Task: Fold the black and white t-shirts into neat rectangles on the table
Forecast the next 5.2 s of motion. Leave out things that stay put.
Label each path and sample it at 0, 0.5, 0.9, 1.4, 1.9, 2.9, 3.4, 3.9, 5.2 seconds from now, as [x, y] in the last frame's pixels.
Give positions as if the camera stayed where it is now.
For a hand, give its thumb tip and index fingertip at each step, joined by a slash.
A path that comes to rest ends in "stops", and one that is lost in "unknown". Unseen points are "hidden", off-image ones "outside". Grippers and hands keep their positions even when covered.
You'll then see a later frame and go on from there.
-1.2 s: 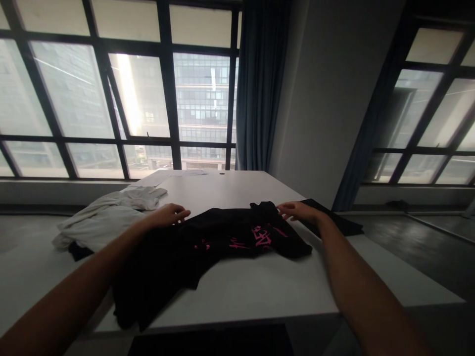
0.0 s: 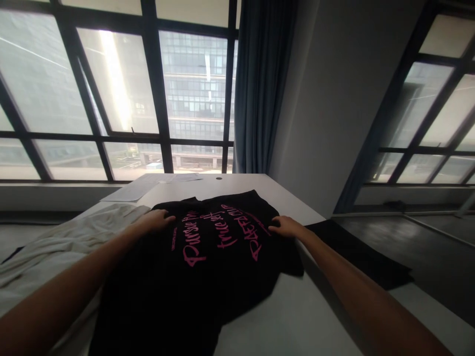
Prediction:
black t-shirt with pink lettering: [215, 247] [211, 262] [219, 252] [220, 261] [212, 263] [219, 257] [217, 264] [217, 252] [213, 268]
left hand: [174, 217]/[169, 215] [163, 289]/[156, 262] [152, 286]/[155, 258] [158, 308]/[153, 302] outside [188, 193]/[184, 194] [182, 224]/[176, 214] [179, 224]/[178, 216] [97, 331]/[110, 320]
right hand: [269, 226]/[271, 220] [296, 251]/[292, 237] unknown

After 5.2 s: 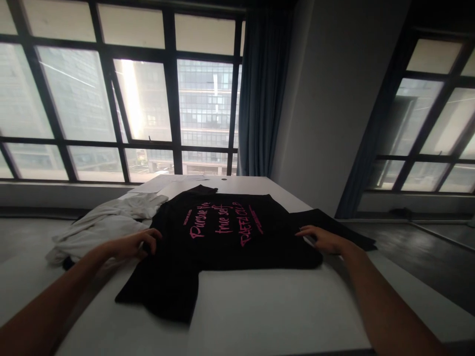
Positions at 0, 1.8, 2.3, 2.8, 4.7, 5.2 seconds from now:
left hand: [146, 257]/[152, 254] [156, 235]/[161, 239] unknown
right hand: [311, 249]/[295, 236] [301, 253]/[273, 236] [322, 247]/[305, 234] [313, 248]/[304, 240] [304, 240]/[303, 226] [310, 242]/[307, 227]

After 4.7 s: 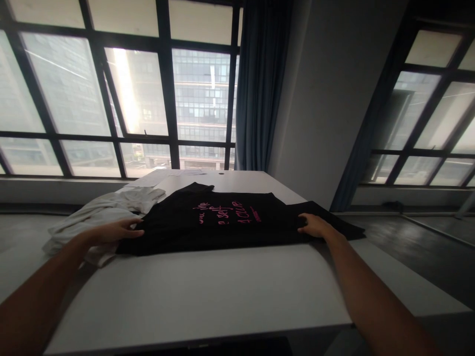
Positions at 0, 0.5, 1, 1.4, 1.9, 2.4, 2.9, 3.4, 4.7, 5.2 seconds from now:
black t-shirt with pink lettering: [221, 222] [219, 222] [220, 231] [222, 239] [225, 239] [227, 241] [224, 237] [222, 237] [220, 244] [224, 244]
left hand: [143, 233]/[144, 225] [133, 241]/[138, 227] [120, 245]/[132, 230] [174, 236]/[179, 226] [189, 192]/[183, 197] [190, 191]/[186, 189] [174, 180]/[176, 179] [175, 219]/[176, 222] [170, 242]/[175, 228] [172, 230]/[174, 224]
right hand: [297, 230]/[296, 217] [303, 232]/[300, 218] [314, 236]/[309, 225] [279, 227]/[277, 218] [274, 225]/[274, 222] [275, 225]/[274, 222] [277, 226]/[275, 222] [278, 230]/[276, 224] [264, 211]/[255, 209] [290, 222]/[285, 216]

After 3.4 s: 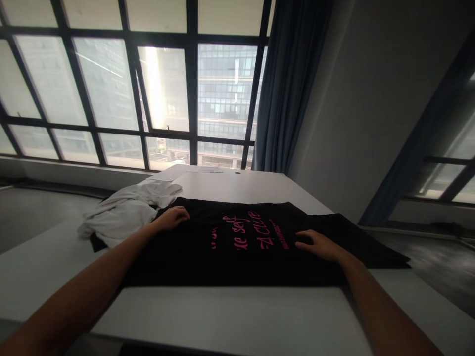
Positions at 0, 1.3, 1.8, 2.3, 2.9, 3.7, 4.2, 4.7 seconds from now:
black t-shirt with pink lettering: [234, 242] [231, 249] [235, 250] [237, 251] [240, 229] [239, 242] [237, 233] [232, 234]
left hand: [189, 218]/[190, 221] [182, 241]/[189, 226] [185, 229]/[188, 223] [183, 203]/[182, 204] [182, 188]/[183, 187] [171, 210]/[172, 208] [200, 242]/[199, 220] [191, 253]/[192, 235]
right hand: [296, 244]/[295, 236] [282, 220]/[271, 216] [312, 236]/[306, 228] [306, 216]/[303, 213] [310, 204]/[311, 202] [318, 219]/[317, 217] [281, 219]/[279, 210] [232, 210]/[233, 206]

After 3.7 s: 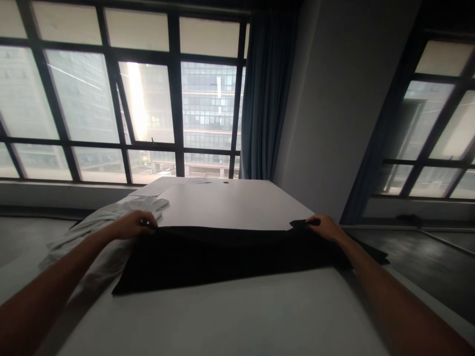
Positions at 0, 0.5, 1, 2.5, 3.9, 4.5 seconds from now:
black t-shirt with pink lettering: [233, 254] [230, 245] [225, 246] hidden [220, 250] [226, 262]
left hand: [158, 226]/[159, 225] [192, 259]/[190, 234] [183, 273]/[182, 252] unknown
right hand: [306, 222]/[305, 220] [272, 225]/[269, 215] [223, 220]/[223, 216] unknown

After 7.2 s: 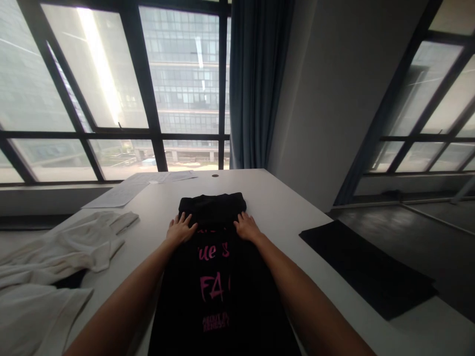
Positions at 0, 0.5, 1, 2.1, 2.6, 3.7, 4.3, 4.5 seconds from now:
black t-shirt with pink lettering: [217, 279] [220, 284] [221, 336] [225, 334] outside [214, 283] [217, 282] [216, 280]
left hand: [197, 223]/[190, 214] [190, 267]/[190, 247] outside outside outside [162, 313]/[166, 288] [172, 282]/[169, 267] [168, 281]/[168, 259]
right hand: [234, 221]/[238, 214] [236, 256]/[238, 240] [257, 326]/[255, 306] [315, 355]/[283, 316] outside [263, 290]/[255, 276] [255, 267]/[254, 263] [258, 270]/[254, 252]

